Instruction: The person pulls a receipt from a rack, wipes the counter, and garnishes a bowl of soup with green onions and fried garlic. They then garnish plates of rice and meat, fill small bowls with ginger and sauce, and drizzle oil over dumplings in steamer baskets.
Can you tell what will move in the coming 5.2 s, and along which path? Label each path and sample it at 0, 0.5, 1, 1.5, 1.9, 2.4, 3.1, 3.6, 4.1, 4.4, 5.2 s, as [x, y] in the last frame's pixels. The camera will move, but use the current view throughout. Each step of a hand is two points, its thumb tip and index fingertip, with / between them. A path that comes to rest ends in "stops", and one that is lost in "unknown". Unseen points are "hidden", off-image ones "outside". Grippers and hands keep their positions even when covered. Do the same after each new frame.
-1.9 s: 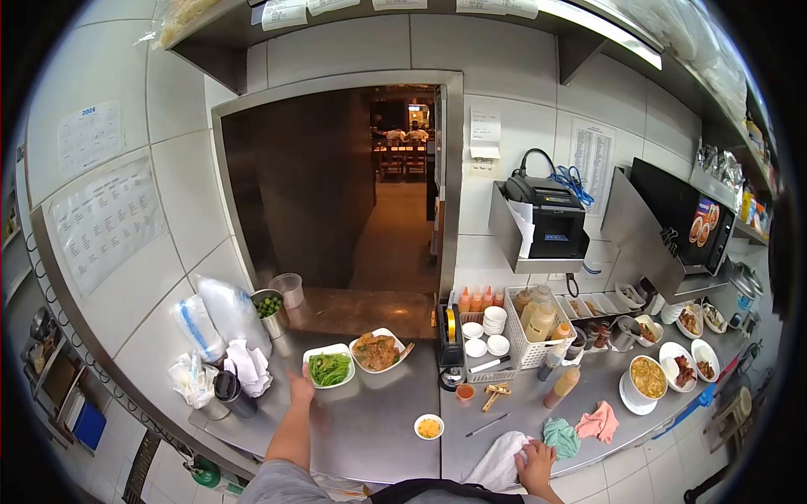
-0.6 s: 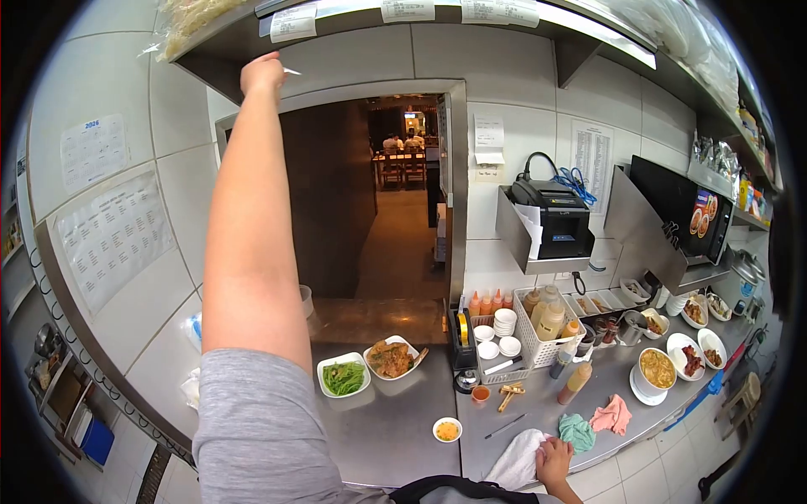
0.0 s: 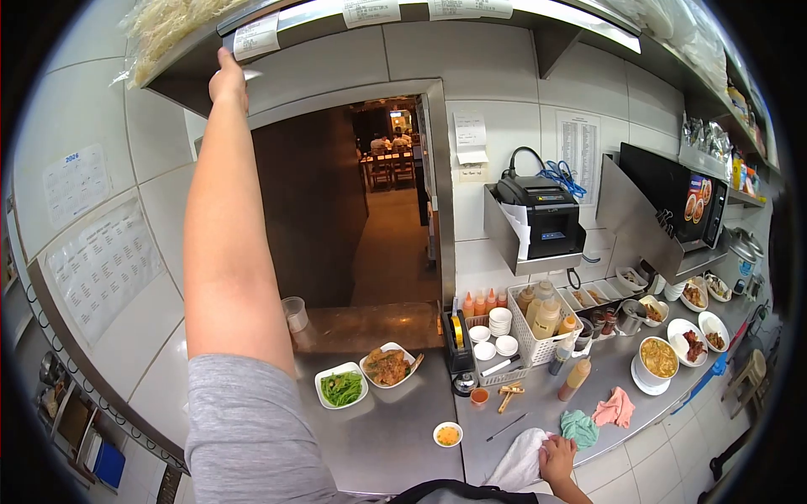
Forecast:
white printed receipt: [256, 38] [256, 38] [256, 38] [256, 38] [256, 38] [256, 38] [256, 38] [254, 38] [254, 34] [252, 46] [223, 340]
white paper receipt slip: [251, 74] [342, 48] [339, 55] [276, 64] [215, 76] [218, 66] hidden hidden hidden hidden hidden
left hand: [228, 47]/[241, 70] [347, 12]/[345, 33] [338, 17]/[342, 40] [266, 62]/[268, 61] [229, 48]/[231, 65] [232, 45]/[242, 54] [220, 47]/[228, 59] [234, 46]/[234, 57] [246, 40]/[246, 57] [248, 61]/[243, 62] [210, 345]/[214, 334]

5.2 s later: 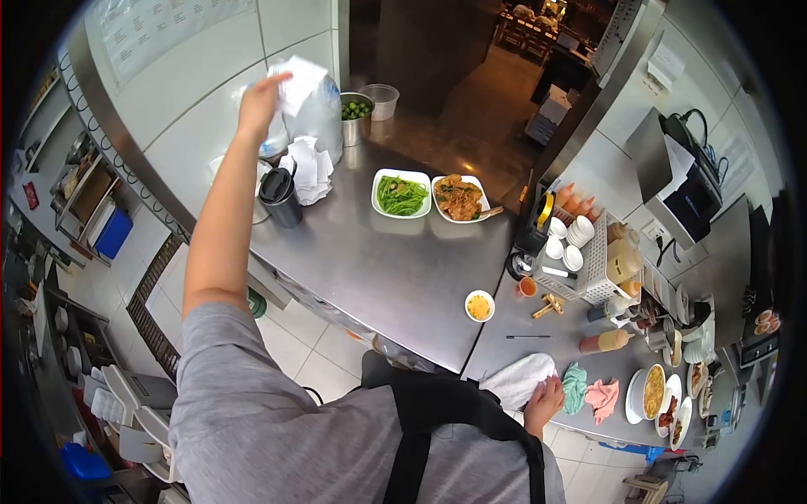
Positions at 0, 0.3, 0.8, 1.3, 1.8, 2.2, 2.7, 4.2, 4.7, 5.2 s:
white printed receipt: [300, 83] [289, 148] [299, 151] [296, 150] [289, 155] [303, 159] [310, 162] hidden [311, 168] [311, 168]
square white dish of green vegetables: [401, 194] [401, 194] [401, 194] [401, 194] [401, 194] [401, 194] [401, 194] [401, 194] [403, 194] [396, 214]
left hand: [278, 87]/[290, 76] [284, 147]/[286, 141] [292, 158]/[296, 150] [285, 157]/[287, 149] [283, 155]/[287, 151] [290, 167]/[296, 162] [294, 172]/[299, 157] [356, 165]/[363, 159] [376, 199]/[376, 200] [370, 227]/[375, 226]
right hand: [542, 385]/[547, 379] [542, 385]/[547, 379] [542, 386]/[548, 378] [540, 388]/[546, 382] [539, 388]/[546, 382] [535, 385]/[544, 382] [536, 382]/[550, 379] [540, 306]/[550, 311] [543, 315]/[549, 312] [549, 390]/[557, 385]

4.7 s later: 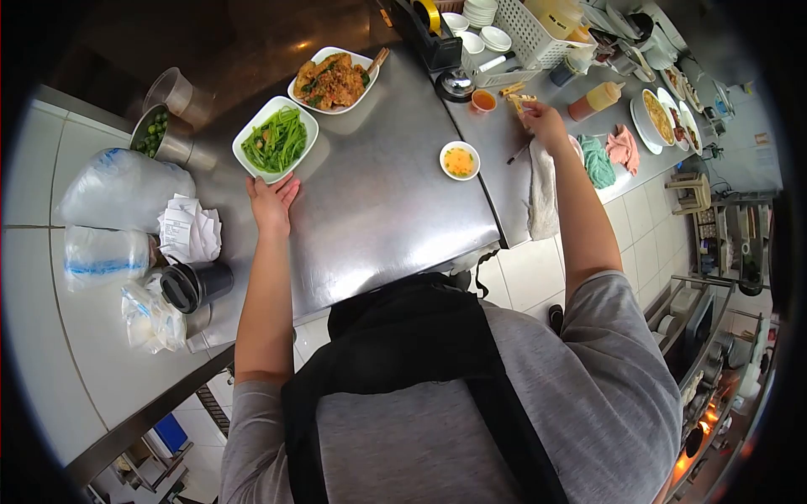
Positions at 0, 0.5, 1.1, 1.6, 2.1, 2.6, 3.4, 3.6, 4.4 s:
square white dish of green vegetables: [275, 140] [290, 165] [334, 206] [339, 209] [347, 207] [347, 209] [244, 153] stops
white towel: [543, 189] [543, 189] [543, 189] [543, 189] [543, 189] [543, 189] [543, 189] [543, 189] [552, 152]
squeeze bottle of brown sauce: [594, 101] [594, 101] [594, 101] [594, 101] [594, 101] [594, 101] [594, 101] [594, 101] [558, 68]
wooden clothespin: hidden hidden hidden [592, 194] [608, 199] [400, 145] [233, 109] stops
left hand: [259, 176]/[259, 173] [284, 204]/[287, 195] [314, 248]/[331, 247] [326, 252]/[341, 241] [333, 250]/[347, 241] [342, 250]/[345, 239] [241, 187]/[248, 183] [363, 166]/[344, 160] [595, 175]/[595, 165]
right hand: [520, 115]/[522, 107] [592, 188]/[596, 179] [575, 207]/[560, 195] [612, 192]/[602, 188] [612, 191]/[612, 196] [424, 145]/[428, 134] [582, 212]/[587, 193] [637, 193]/[635, 186] [572, 85]/[576, 64]

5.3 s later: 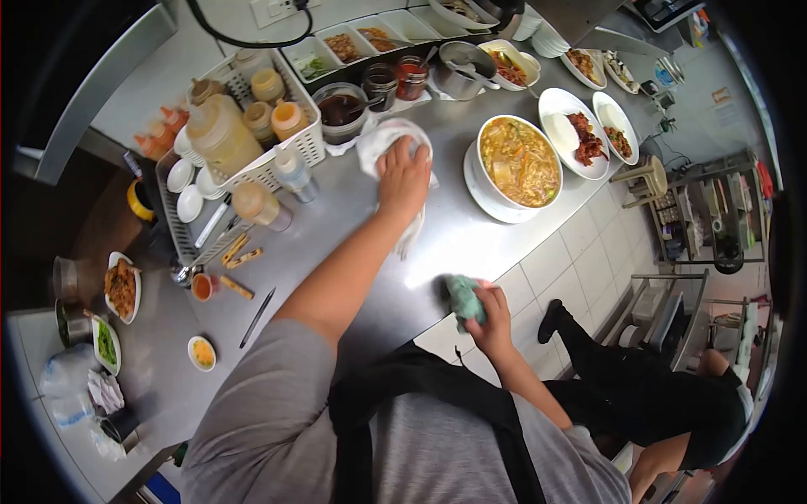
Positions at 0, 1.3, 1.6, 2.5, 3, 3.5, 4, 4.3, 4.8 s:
white towel: [393, 157] [379, 190] [493, 317] [542, 269] [440, 224] [435, 209] stops
green cloth: [464, 300] [571, 275] [520, 247] [365, 207] [365, 207] [348, 213] [342, 209] stops
pink cloth: hidden [543, 281] [502, 268] [387, 180] [387, 180] [452, 209] [564, 174] [538, 220] [544, 213]
left hand: [425, 165]/[424, 150] [389, 193]/[392, 172] [485, 320]/[488, 309] [527, 241]/[519, 214] [404, 234]/[406, 202] [351, 230]/[339, 205] [499, 202]/[477, 132] [508, 210]/[486, 147] [477, 144]/[461, 126]
right hand: [467, 314]/[471, 288] [575, 285]/[573, 263] [530, 259]/[522, 231] [562, 248]/[548, 242] [462, 222]/[449, 195] [456, 209]/[457, 192] [572, 170]/[567, 153] [548, 210]/[545, 192] [560, 185]/[553, 166]

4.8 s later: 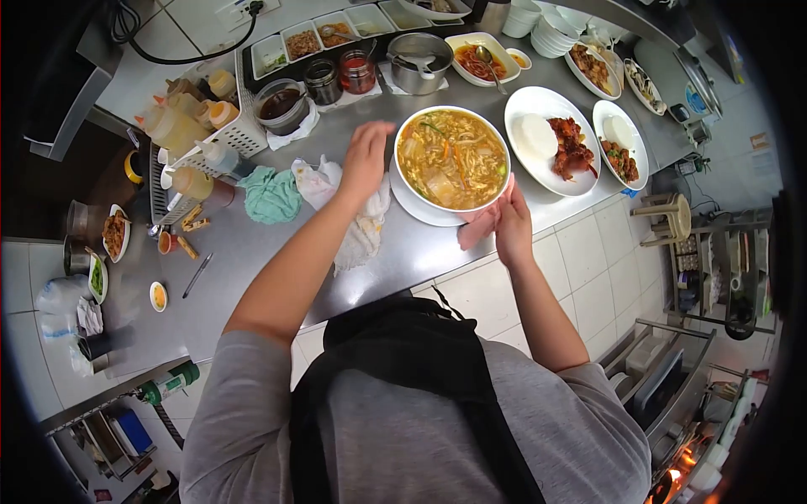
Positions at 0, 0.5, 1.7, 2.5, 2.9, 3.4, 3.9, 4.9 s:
pink cloth: [480, 224] [449, 218] [251, 305] [264, 270] [268, 301] [268, 301] hidden hidden
white tub of chopped green onions: [269, 55] [269, 55] [278, 59] [272, 161] [311, 282] [318, 269] [336, 257] [330, 260]
white tub of fried garlic: [301, 43] [301, 43] [298, 36] [287, 108] [320, 232] [309, 219] [316, 207] [311, 204]
metal spoon: hidden hidden hidden hidden hidden [337, 252] [347, 264] [320, 300]
metal spoon: hidden hidden hidden hidden [301, 252] [301, 252] [301, 252] [315, 209]
left hand: [391, 139]/[385, 119] [356, 116]/[393, 107] [238, 308]/[234, 298] [253, 279]/[241, 253] [287, 258]/[300, 242] [282, 251]/[284, 246] [294, 245]/[293, 237] [287, 245]/[287, 237]
right hand: [503, 194]/[501, 171] [460, 216]/[500, 192] [287, 55]/[290, 52] [299, 153]/[284, 142] [334, 278]/[315, 266] [383, 286]/[359, 259] [374, 266]/[370, 264] [345, 201]/[341, 191]

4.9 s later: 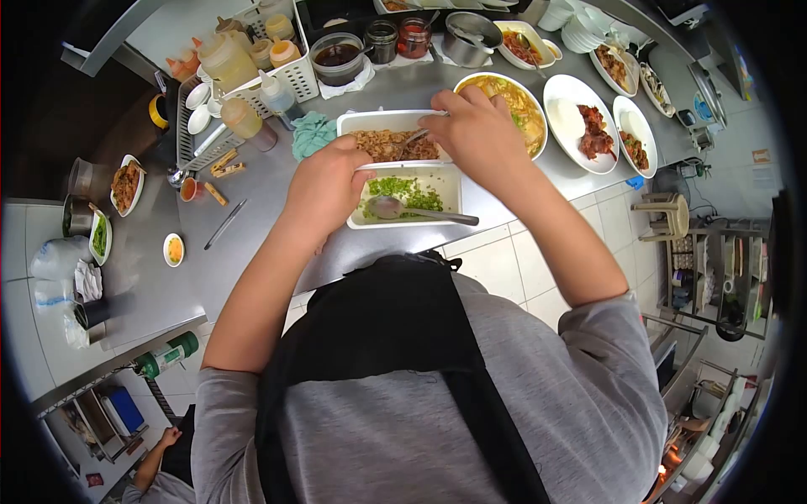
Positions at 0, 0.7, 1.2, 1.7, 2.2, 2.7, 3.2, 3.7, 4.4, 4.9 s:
white towel: [355, 127] [355, 127] [355, 127] [355, 127] [355, 127] [355, 127] [382, 154] [548, 231] [563, 152] [512, 204]
pink cloth: hidden hidden hidden hidden [304, 212] [311, 214] [316, 135] stops
white tub of chopped green onions: [405, 197] [431, 204] [437, 188] [419, 201] [346, 10] [325, 13] stops
white tub of fried garlic: [393, 140] [420, 147] [429, 132] [412, 139] outside [360, 4] stops
metal spoon: [416, 136] [458, 146] [531, 110] [445, 133] hidden hidden hidden hidden hidden hidden
left hand: [369, 174]/[368, 167] [397, 178]/[395, 175] [403, 161]/[399, 156] [384, 172]/[386, 161] [282, 211]/[283, 197] [285, 246]/[283, 230] [312, 141]/[301, 114] [438, 119]/[438, 113] [448, 74]/[466, 79] [445, 203]/[458, 193]
right hand: [438, 136]/[433, 128] [468, 157]/[461, 145] [556, 124]/[554, 112] [434, 179]/[424, 160] outside [332, 18]/[336, 17] [403, 161]/[398, 137] [573, 191]/[571, 184] [553, 107]/[540, 96] [491, 217]/[492, 196]

